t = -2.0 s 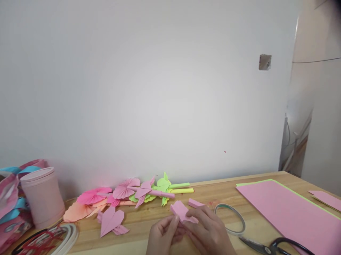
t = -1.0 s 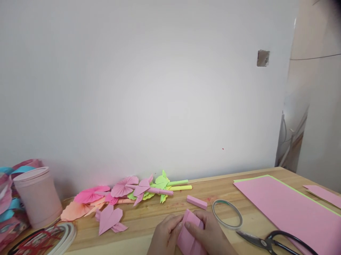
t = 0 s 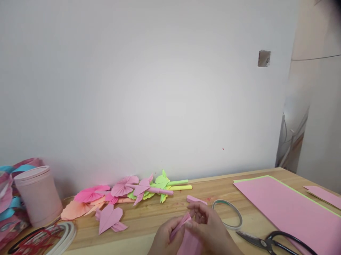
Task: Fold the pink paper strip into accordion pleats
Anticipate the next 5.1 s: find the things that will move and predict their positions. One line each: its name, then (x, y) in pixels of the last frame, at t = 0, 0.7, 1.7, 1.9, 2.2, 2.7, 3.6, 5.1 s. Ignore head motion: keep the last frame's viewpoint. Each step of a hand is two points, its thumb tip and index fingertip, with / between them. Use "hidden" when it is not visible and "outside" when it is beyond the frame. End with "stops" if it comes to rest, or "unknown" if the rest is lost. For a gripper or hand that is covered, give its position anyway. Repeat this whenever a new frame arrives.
left hand: (189, 224)/(195, 215) (191, 229)/(192, 233) (184, 221)/(186, 225) (185, 222)/(185, 228) (185, 223)/(186, 228) (186, 224)/(190, 222) (186, 224)/(183, 235) (182, 219)/(186, 222)
right hand: (187, 224)/(186, 212) (185, 227)/(190, 227) (191, 215)/(197, 223) (191, 214)/(197, 223) (190, 214)/(194, 223) (187, 222)/(188, 223) (186, 219)/(188, 225) (192, 211)/(196, 228)

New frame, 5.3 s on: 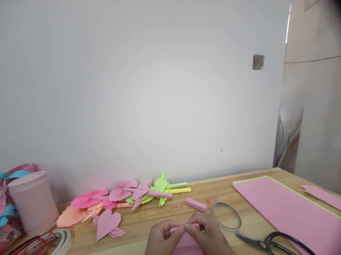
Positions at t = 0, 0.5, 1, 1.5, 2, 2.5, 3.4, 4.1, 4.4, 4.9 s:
pleated pink paper strip: (187, 240) (187, 237) (186, 218) (184, 225) (186, 236) (186, 238) (188, 242) (190, 241) (189, 238) (189, 238)
left hand: (184, 226)/(186, 230) (184, 226)/(185, 221) (173, 215)/(173, 218) (178, 218)/(183, 225) (182, 223)/(187, 219) (184, 225)/(191, 216) (188, 234)/(192, 220) (188, 233)/(192, 237) (186, 231)/(192, 224) (185, 230)/(193, 225)
right hand: (186, 223)/(188, 234) (189, 219)/(194, 234) (193, 218)/(187, 219) (185, 227)/(185, 206) (184, 229)/(182, 234) (185, 229)/(183, 213) (184, 226)/(184, 223) (186, 221)/(191, 216) (189, 224)/(190, 212) (188, 223)/(188, 213)

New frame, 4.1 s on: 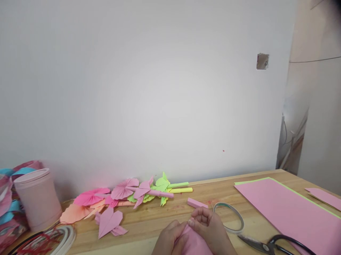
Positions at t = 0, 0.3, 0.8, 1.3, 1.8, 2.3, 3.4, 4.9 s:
pleated pink paper strip: (192, 242) (191, 238) (191, 238) (191, 239) (192, 236) (193, 234) (192, 241) (193, 244)
left hand: (190, 233)/(194, 237) (188, 231)/(194, 225) (187, 230)/(195, 225) (187, 230)/(189, 217) (186, 227)/(189, 216) (183, 233)/(184, 214) (182, 233)/(188, 222) (186, 228)/(181, 211)
right hand: (188, 221)/(193, 216) (191, 225)/(192, 212) (190, 223)/(190, 213) (188, 224)/(187, 221) (191, 218)/(190, 219) (194, 216)/(192, 214) (189, 233)/(191, 222) (190, 227)/(191, 215)

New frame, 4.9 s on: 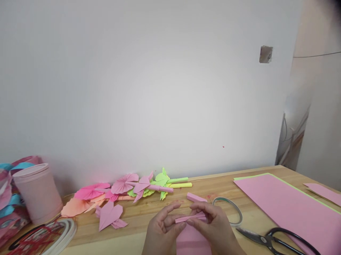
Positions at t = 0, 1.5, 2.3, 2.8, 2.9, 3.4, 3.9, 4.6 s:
pleated pink paper strip: (192, 236) (188, 233) (186, 234) (186, 235) (187, 235) (187, 234) (192, 235) (178, 209)
left hand: (185, 221)/(180, 204) (184, 217)/(180, 207) (183, 217)/(186, 216) (185, 218)/(189, 220) (185, 218)/(188, 220) (183, 217)/(185, 216) (179, 218)/(182, 214) (179, 211)/(183, 225)
right hand: (189, 220)/(190, 209) (187, 219)/(188, 198) (186, 222)/(186, 211) (186, 218)/(188, 206) (186, 218)/(188, 204) (190, 212)/(188, 202) (192, 210)/(190, 197) (188, 226)/(177, 215)

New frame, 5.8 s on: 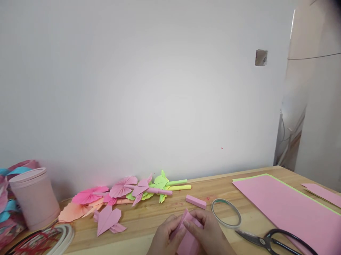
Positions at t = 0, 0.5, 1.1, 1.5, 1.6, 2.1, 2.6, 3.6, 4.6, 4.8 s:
left hand: (188, 224)/(193, 217) (187, 222)/(194, 214) (188, 225)/(193, 218) (183, 223)/(187, 215) (184, 224)/(187, 218) (183, 222)/(184, 220) (179, 219)/(186, 214) (186, 220)/(191, 219) (188, 224)/(193, 223) (188, 224)/(193, 224)
right hand: (185, 221)/(182, 223) (184, 223)/(188, 222) (185, 222)/(185, 219) (187, 218)/(189, 219) (186, 222)/(187, 221) (185, 221)/(186, 221) (189, 216)/(192, 223) (185, 219)/(188, 224) (186, 218)/(186, 232) (186, 217)/(186, 229)

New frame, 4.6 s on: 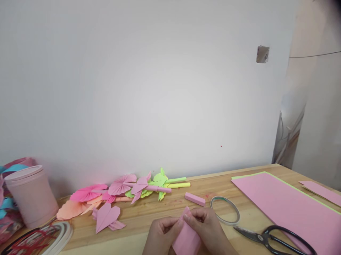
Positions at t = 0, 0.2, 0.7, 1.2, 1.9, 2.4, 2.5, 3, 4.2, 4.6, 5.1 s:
left hand: (187, 222)/(192, 220) (187, 222)/(192, 222) (186, 221)/(189, 239) (179, 216)/(179, 217) (181, 218)/(187, 211) (181, 218)/(186, 208) (182, 219)/(188, 211) (187, 222)/(194, 223) (186, 226)/(189, 215) (183, 229)/(180, 210) (181, 225)/(178, 211)
right hand: (185, 216)/(184, 229) (185, 215)/(184, 226) (186, 214)/(185, 222) (190, 208)/(188, 212) (186, 219)/(185, 206) (183, 222)/(184, 228) (184, 219)/(185, 231) (185, 219)/(185, 222) (185, 216)/(186, 218) (187, 211)/(188, 214) (182, 219)/(187, 220)

